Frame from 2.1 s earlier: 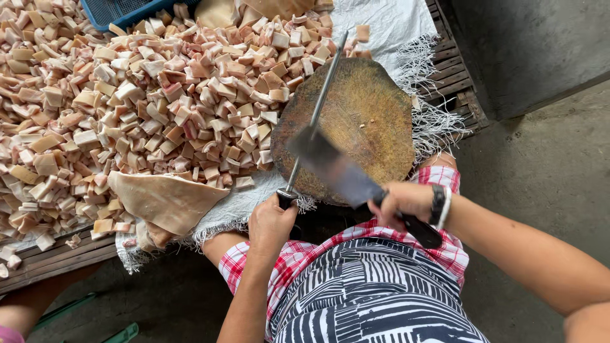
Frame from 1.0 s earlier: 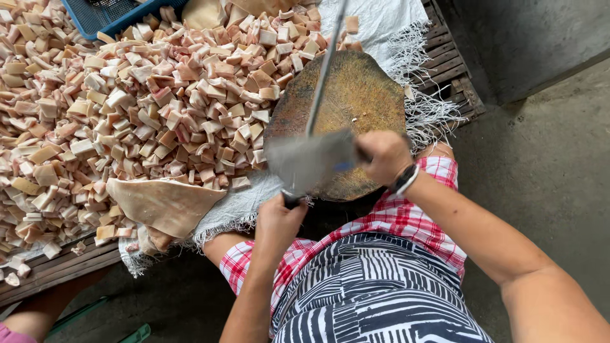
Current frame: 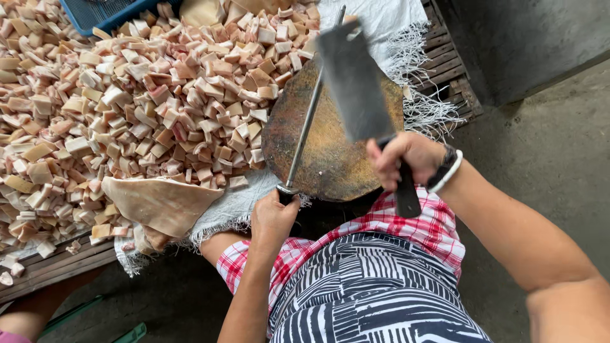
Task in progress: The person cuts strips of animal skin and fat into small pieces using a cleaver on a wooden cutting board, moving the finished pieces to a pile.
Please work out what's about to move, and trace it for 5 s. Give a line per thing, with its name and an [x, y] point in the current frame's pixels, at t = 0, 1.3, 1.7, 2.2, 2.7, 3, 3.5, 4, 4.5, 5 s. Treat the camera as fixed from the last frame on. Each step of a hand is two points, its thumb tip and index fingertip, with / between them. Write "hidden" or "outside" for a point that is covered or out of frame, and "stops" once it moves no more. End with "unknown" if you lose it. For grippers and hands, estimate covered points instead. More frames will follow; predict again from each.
steel cleaver with black handle: [364, 100] outside [388, 5] [398, 16] [356, 127] [368, 116] [356, 109] [363, 114] [368, 129] [372, 137]
honing steel with black handle: [310, 114] [377, 46] [359, 35] [369, 51] stops
broad slab of pork skin: [262, 5] [262, 5] [262, 5] [276, 9] outside [287, 141] [293, 154] [291, 144] [294, 144] [269, 113]
left hand: [297, 196]/[290, 199] [403, 64]/[420, 59] [399, 65]/[384, 55] [252, 6]/[239, 24] outside [270, 128]/[274, 112] [328, 126]/[300, 94] [334, 137]/[318, 110] [324, 133]/[310, 115] [263, 113]/[269, 104]
right hand: [381, 165]/[388, 159] [414, 35]/[417, 22] [402, 46]/[413, 38] [401, 57]/[418, 60] [363, 161]/[373, 165] [363, 152]/[373, 157] [355, 158]/[365, 158] [359, 162]/[369, 163] [366, 167]/[374, 170] [395, 181]/[385, 191]

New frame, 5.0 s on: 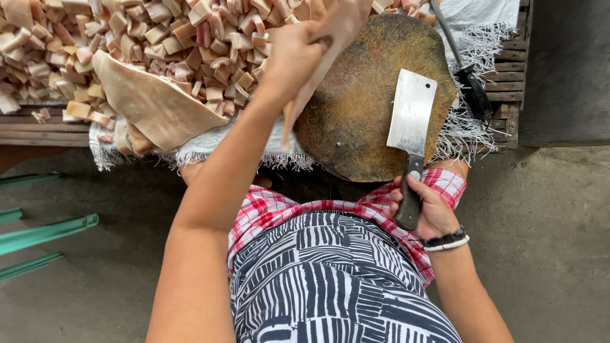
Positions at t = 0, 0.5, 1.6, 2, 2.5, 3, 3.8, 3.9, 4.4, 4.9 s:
steel cleaver with black handle: [411, 126] [408, 132] [433, 33] [459, 29] [496, 69] [497, 74] [475, 101] [474, 107] [457, 121] [481, 117]
broad slab of pork skin: [326, 52] [330, 117] [142, 111] stops
long pale piece of pork skin: hidden hidden hidden outside outside outside [393, 58] [383, 79] [363, 86] [373, 90]
left hand: [323, 49]/[332, 43] [353, 96]/[363, 78] [125, 100]/[70, 87] outside outside outside [338, 15]/outside [324, 68]/[318, 43] [351, 90]/[342, 58] [389, 77]/[380, 71]
right hand: [412, 176]/[398, 182] [418, 179]/[406, 183] [415, 119]/[414, 124] [424, 120]/[426, 121] [441, 137]/[444, 134] [447, 136]/[448, 137] [438, 175]/[439, 178] [436, 182]/[437, 183] [429, 191]/[430, 192] [442, 192]/[444, 192]

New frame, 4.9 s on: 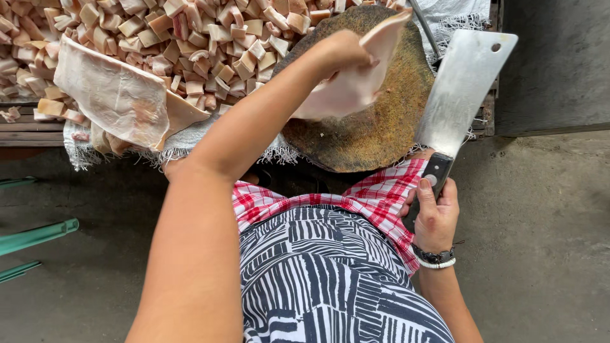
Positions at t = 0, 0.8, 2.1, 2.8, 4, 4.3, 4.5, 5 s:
steel cleaver with black handle: [461, 105] [358, 122] [364, 106] [359, 103] [361, 127] [368, 140] [362, 123] [363, 109]
long pale piece of pork skin: [355, 78] [274, 119] [274, 129] [281, 126] [288, 116] [288, 124] [288, 130] [240, 96]
left hand: [371, 65]/[362, 58] [264, 136]/[262, 129] [270, 145]/[269, 138] [283, 145]/[284, 138] [262, 127]/[265, 121] [261, 139]/[261, 132] [270, 150]/[268, 137] [253, 119]/[271, 77]
right hand: [424, 181]/[425, 181] [368, 185]/[378, 180] [370, 177]/[380, 174] [371, 171]/[381, 173] [376, 188]/[395, 182] [385, 203]/[401, 200] [376, 184]/[392, 182] [379, 169]/[387, 168]

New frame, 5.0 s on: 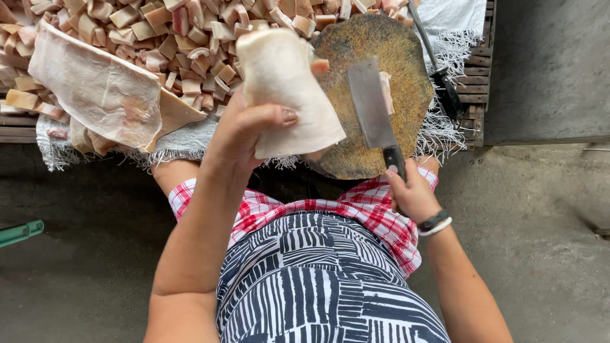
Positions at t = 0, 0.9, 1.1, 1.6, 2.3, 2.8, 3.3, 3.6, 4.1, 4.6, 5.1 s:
steel cleaver with black handle: [374, 112] [523, 99] [380, 125] [399, 116] [362, 95] [382, 94] [374, 116] [367, 79] [407, 61] [472, 78] [365, 112]
long pale piece of pork skin: [286, 93] [326, 118] [321, 115] [321, 119] [333, 115] [321, 105] [324, 100] [338, 106] [347, 96] [336, 100] [325, 109]
left hand: [294, 118]/[305, 74] [301, 131]/[300, 115] [297, 132]/[297, 115] [295, 133]/[294, 116] [331, 133]/[330, 112] [301, 120]/[301, 113] [302, 111]/[300, 106] [327, 119]/[321, 117] [322, 112]/[318, 106] [309, 111]/[305, 105] [314, 106]/[302, 72]
right hand: [388, 172]/[394, 172] [428, 178]/[442, 176] [388, 189]/[400, 188] [398, 188]/[412, 184] [371, 159]/[387, 156] [390, 164]/[401, 161] [388, 178]/[405, 174] [381, 142]/[397, 136] [403, 136]/[412, 135] [406, 154]/[423, 148] [380, 173]/[394, 172]

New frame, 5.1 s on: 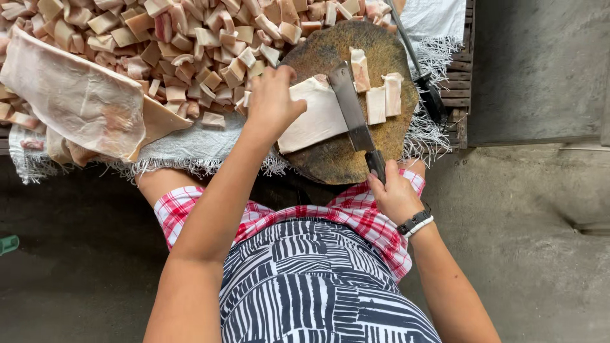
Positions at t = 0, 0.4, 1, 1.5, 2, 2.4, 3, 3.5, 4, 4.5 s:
steel cleaver with black handle: [353, 114] [343, 92] [357, 123] [382, 127] [344, 121] [321, 134] [310, 123] [363, 99] [409, 110] [374, 107]
long pale piece of pork skin: [313, 114] [316, 125] [328, 130] [342, 100] [313, 110] [340, 106] [315, 111] [315, 111] [334, 105] [309, 93]
left hand: [301, 110]/[288, 76] [317, 115]/[315, 100] [326, 127]/[330, 116] [330, 99]/[321, 79] [293, 100]/[291, 99] [288, 106]/[286, 102] [215, 71]/[213, 72] [81, 95]/[70, 79] [330, 104]/[313, 88] [312, 99]/[312, 88]
right hand: [370, 175]/[384, 174] [359, 153]/[374, 150] [375, 183]/[390, 180] [380, 164]/[389, 165] [359, 192]/[365, 193] [343, 192]/[345, 193] [328, 179]/[333, 180] [369, 176]/[375, 178] [396, 179]/[400, 182] [383, 170]/[389, 172]

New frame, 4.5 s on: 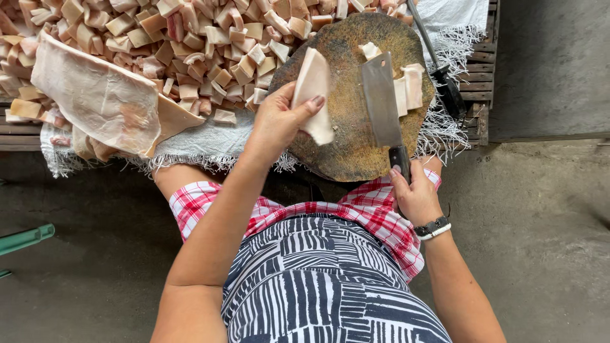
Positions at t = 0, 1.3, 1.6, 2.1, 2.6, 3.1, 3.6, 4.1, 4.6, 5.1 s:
steel cleaver with black handle: [383, 110] [358, 116] [352, 97] [362, 138] [366, 150] [386, 115] [422, 109] [348, 118] [355, 129] [347, 117]
long pale piece of pork skin: [313, 95] [332, 126] [321, 126] [331, 132] [310, 115] [332, 116] [325, 118] [331, 131] [324, 124] [343, 151]
left hand: [319, 101]/[319, 90] [335, 131]/[330, 120] [318, 128]/[315, 118] [330, 146]/[332, 133] [301, 114]/[300, 100] [323, 112]/[315, 92] [299, 111]/[292, 89] [336, 126]/[330, 118] [319, 122]/[313, 112] [348, 160]/[344, 152]
right hand: [391, 173]/[398, 175] [371, 177]/[387, 172] [373, 164]/[385, 165] [380, 198]/[396, 195] [388, 210]/[404, 204] [389, 183]/[398, 182] [384, 182]/[396, 179] [365, 180]/[381, 174] [379, 196]/[392, 193] [374, 185]/[389, 178]

